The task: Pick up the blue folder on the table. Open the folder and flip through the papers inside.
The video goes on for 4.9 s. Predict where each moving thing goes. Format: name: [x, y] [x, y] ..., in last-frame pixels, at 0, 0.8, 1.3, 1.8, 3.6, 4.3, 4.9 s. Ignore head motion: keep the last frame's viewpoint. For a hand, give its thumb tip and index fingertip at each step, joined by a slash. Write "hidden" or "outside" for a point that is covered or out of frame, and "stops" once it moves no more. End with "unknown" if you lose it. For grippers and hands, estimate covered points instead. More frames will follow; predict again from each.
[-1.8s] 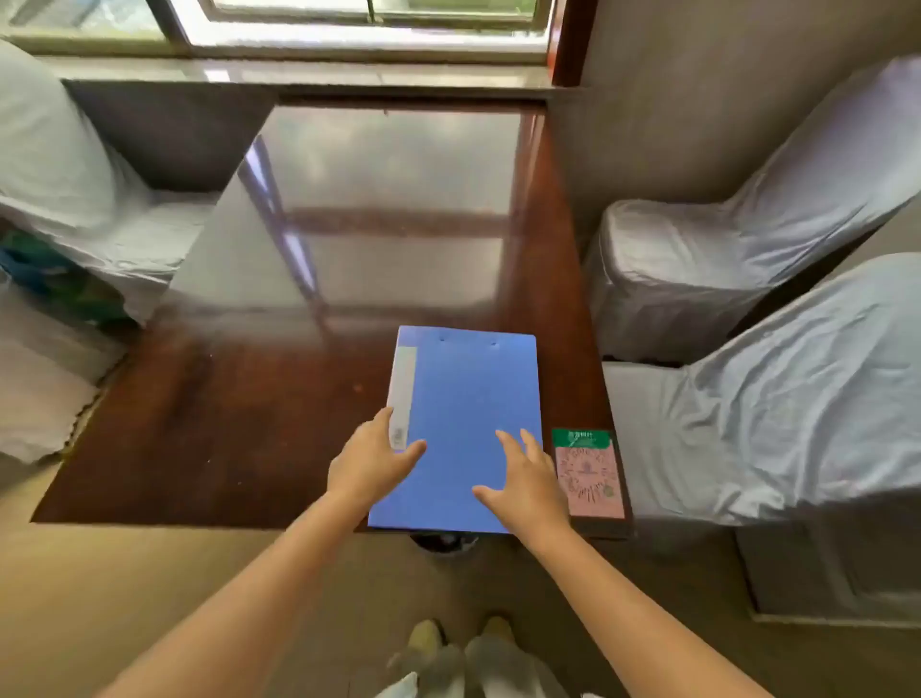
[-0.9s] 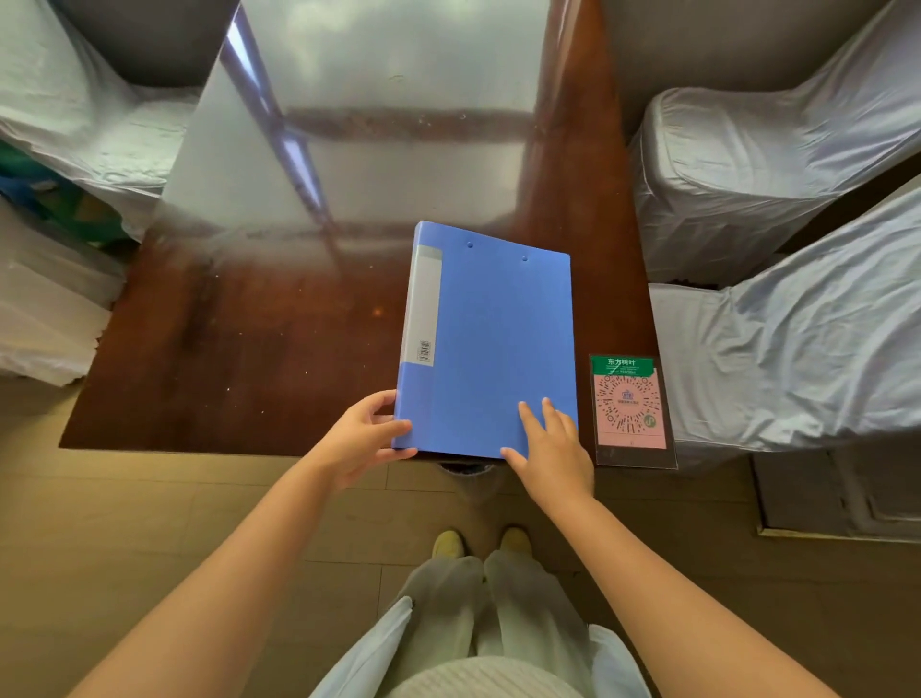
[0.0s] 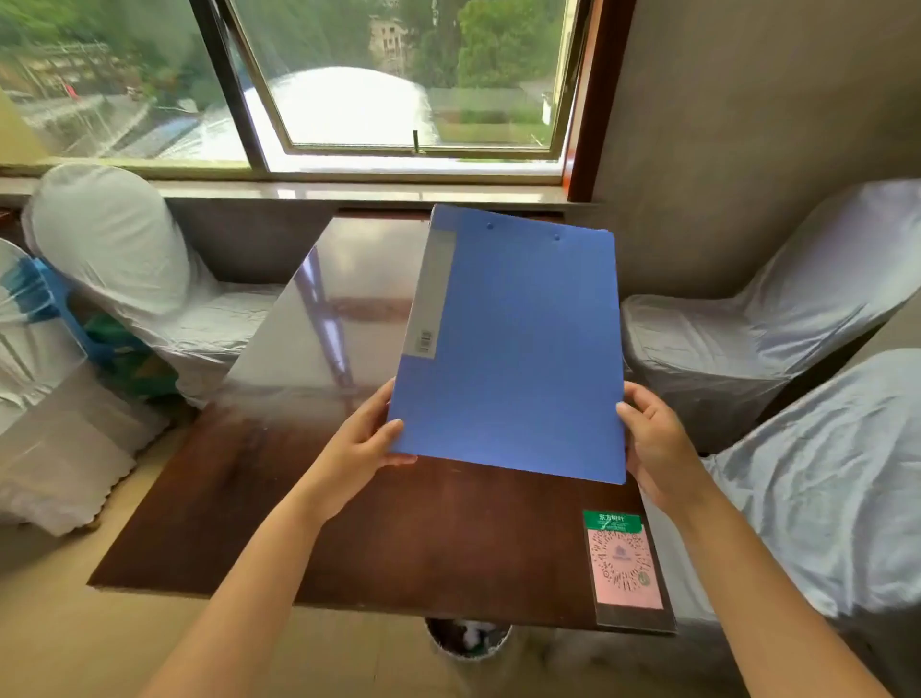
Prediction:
blue folder: [515, 345] [537, 307] [419, 286] [422, 292] [435, 317] [416, 309] [414, 309]
drink menu pages: hidden [547, 397] [561, 292] [549, 293] [470, 307] [450, 301] [453, 290]
left hand: [407, 419]/[416, 370] [438, 382]/[423, 337] [409, 402]/[407, 376] [405, 406]/[401, 373] [436, 437]/[432, 397] [405, 455]/[396, 407] [413, 448]/[401, 401]
right hand: [611, 397]/[588, 382] [616, 377]/[632, 351] [645, 376]/[658, 327] [650, 376]/[650, 334] [561, 388]/[568, 332] [656, 404]/[640, 377] [719, 332]/[700, 285]

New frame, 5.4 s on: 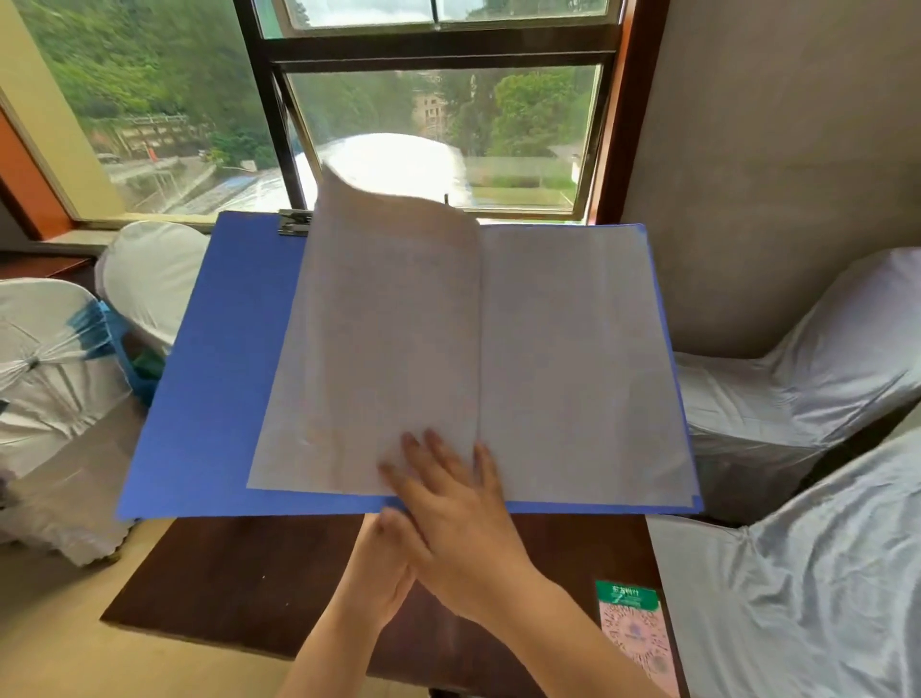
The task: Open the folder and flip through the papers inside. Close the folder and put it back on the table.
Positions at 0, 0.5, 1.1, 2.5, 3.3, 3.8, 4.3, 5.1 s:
blue folder: [439, 367] [419, 369] [412, 367] [426, 362] [420, 369] [431, 394] [456, 378] [509, 536]
drink menu pages: [479, 360] [444, 363] [446, 362] [462, 353] [455, 366] [454, 399] [470, 387] hidden
left hand: [412, 501]/[434, 468] [407, 495]/[414, 463] [399, 499]/[405, 464] [395, 493]/[402, 457] [405, 508]/[402, 458] unknown
right hand: [386, 499]/[381, 443] [614, 456]/[630, 374] [634, 450]/[625, 445] [368, 515]/[353, 458] [626, 434]/[630, 391] [617, 458]/[618, 416] [622, 466]/[623, 416] [585, 609]/[589, 603]

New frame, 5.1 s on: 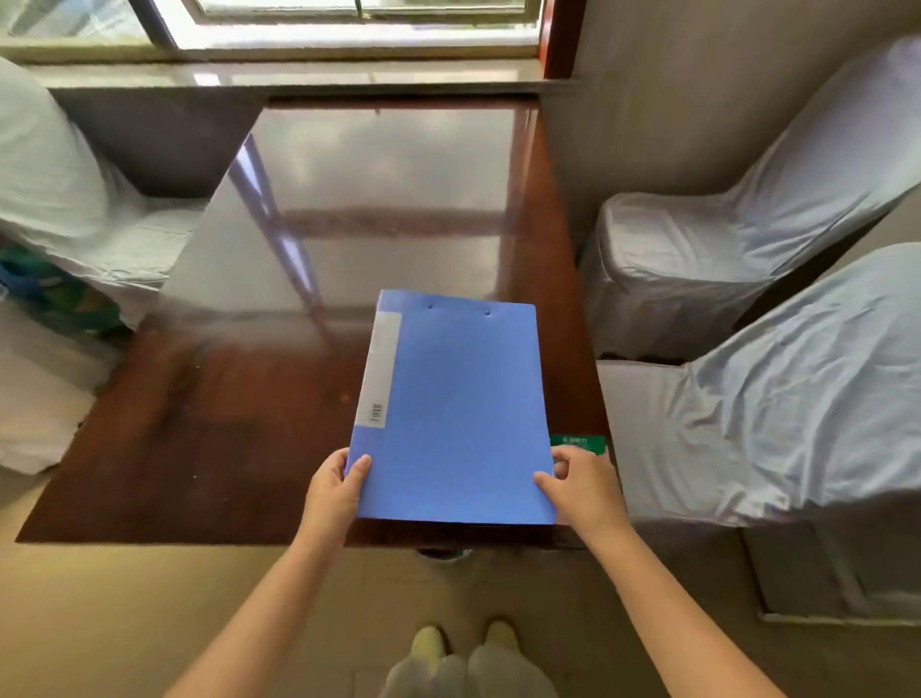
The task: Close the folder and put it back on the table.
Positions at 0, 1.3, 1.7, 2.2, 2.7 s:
blue folder: [455, 407] [456, 423] [457, 426] stops
left hand: [368, 454]/[374, 455] [421, 546]/[437, 488] [414, 541]/[430, 488] [398, 569]/[417, 517] [413, 552]/[420, 504]
right hand: [534, 468]/[538, 461] [508, 540]/[502, 481] [508, 543]/[505, 492] [526, 579]/[525, 525] [513, 556]/[524, 512]

